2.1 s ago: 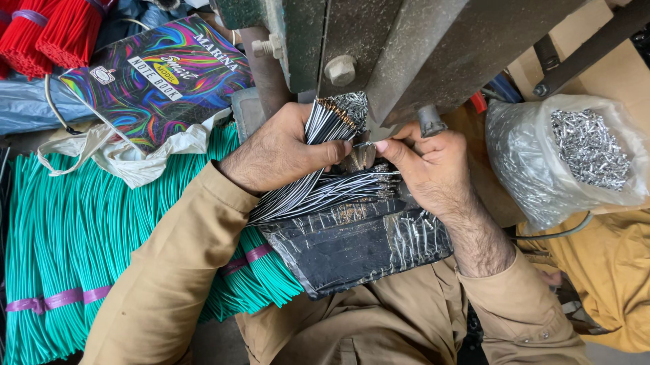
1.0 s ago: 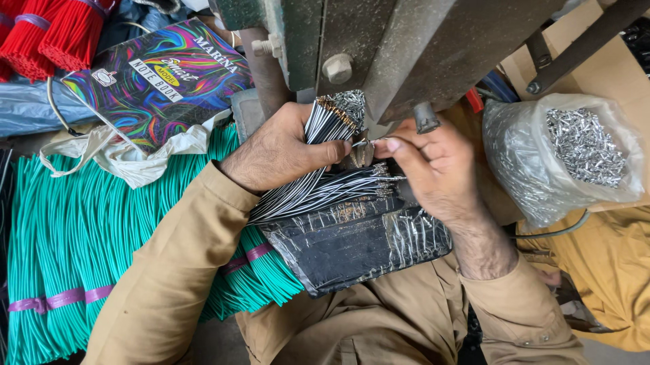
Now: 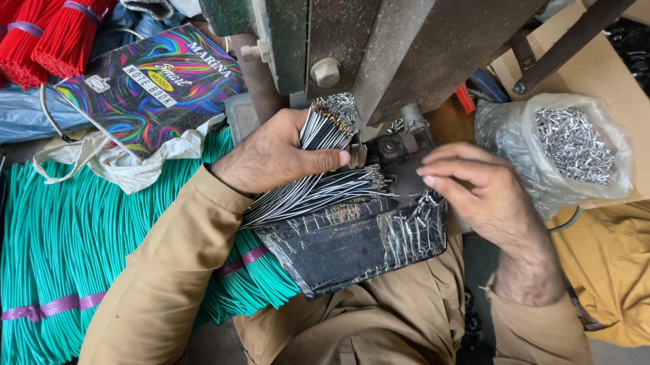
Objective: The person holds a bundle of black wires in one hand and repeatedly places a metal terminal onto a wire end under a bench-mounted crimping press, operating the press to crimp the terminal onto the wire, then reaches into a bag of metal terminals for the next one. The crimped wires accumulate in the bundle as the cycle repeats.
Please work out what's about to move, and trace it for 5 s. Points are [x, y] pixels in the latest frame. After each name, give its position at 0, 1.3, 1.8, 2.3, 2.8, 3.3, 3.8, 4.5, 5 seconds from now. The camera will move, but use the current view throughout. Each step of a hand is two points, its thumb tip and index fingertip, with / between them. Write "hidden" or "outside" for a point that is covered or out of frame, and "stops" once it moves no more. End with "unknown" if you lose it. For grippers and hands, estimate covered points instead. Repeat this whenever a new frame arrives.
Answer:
small metal terminal: hidden [362, 144] [362, 144] [395, 194] hidden hidden hidden hidden hidden
right hand: [427, 185]/[422, 174] [373, 145]/[371, 142] [377, 156]/[374, 148] [409, 194]/[409, 186] [381, 147]/[379, 141] [373, 145]/[371, 143] [377, 154]/[372, 148] [420, 173]/[411, 162] [378, 143]/[374, 140]

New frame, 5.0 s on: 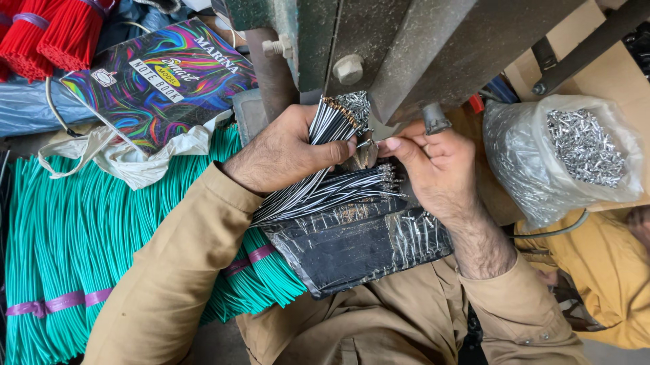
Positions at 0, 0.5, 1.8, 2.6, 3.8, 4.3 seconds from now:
small metal terminal: hidden hidden [370, 144] [400, 195] hidden hidden
small metal terminal: hidden hidden hidden hidden [369, 144] [401, 183]
right hand: [388, 143]/[384, 139] [385, 147]/[380, 141] [384, 145]/[382, 143] [411, 193]/[413, 185] [382, 146]/[381, 142] [418, 184]/[414, 178]

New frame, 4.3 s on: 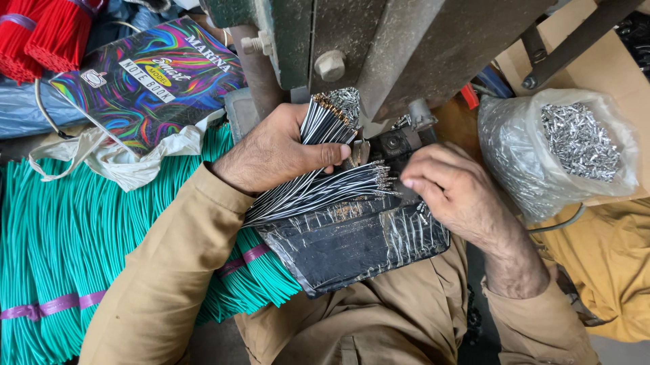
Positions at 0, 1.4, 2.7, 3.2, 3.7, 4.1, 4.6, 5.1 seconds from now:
small metal terminal: hidden hidden hidden hidden hidden [401, 151] [363, 141] [362, 141]
right hand: [412, 180]/[408, 175] [427, 210]/[416, 200] [381, 141]/[377, 137] [379, 143]/[378, 142] [415, 195]/[415, 182] [410, 149]/[405, 144] [375, 141]/[373, 140] [377, 147]/[373, 140]

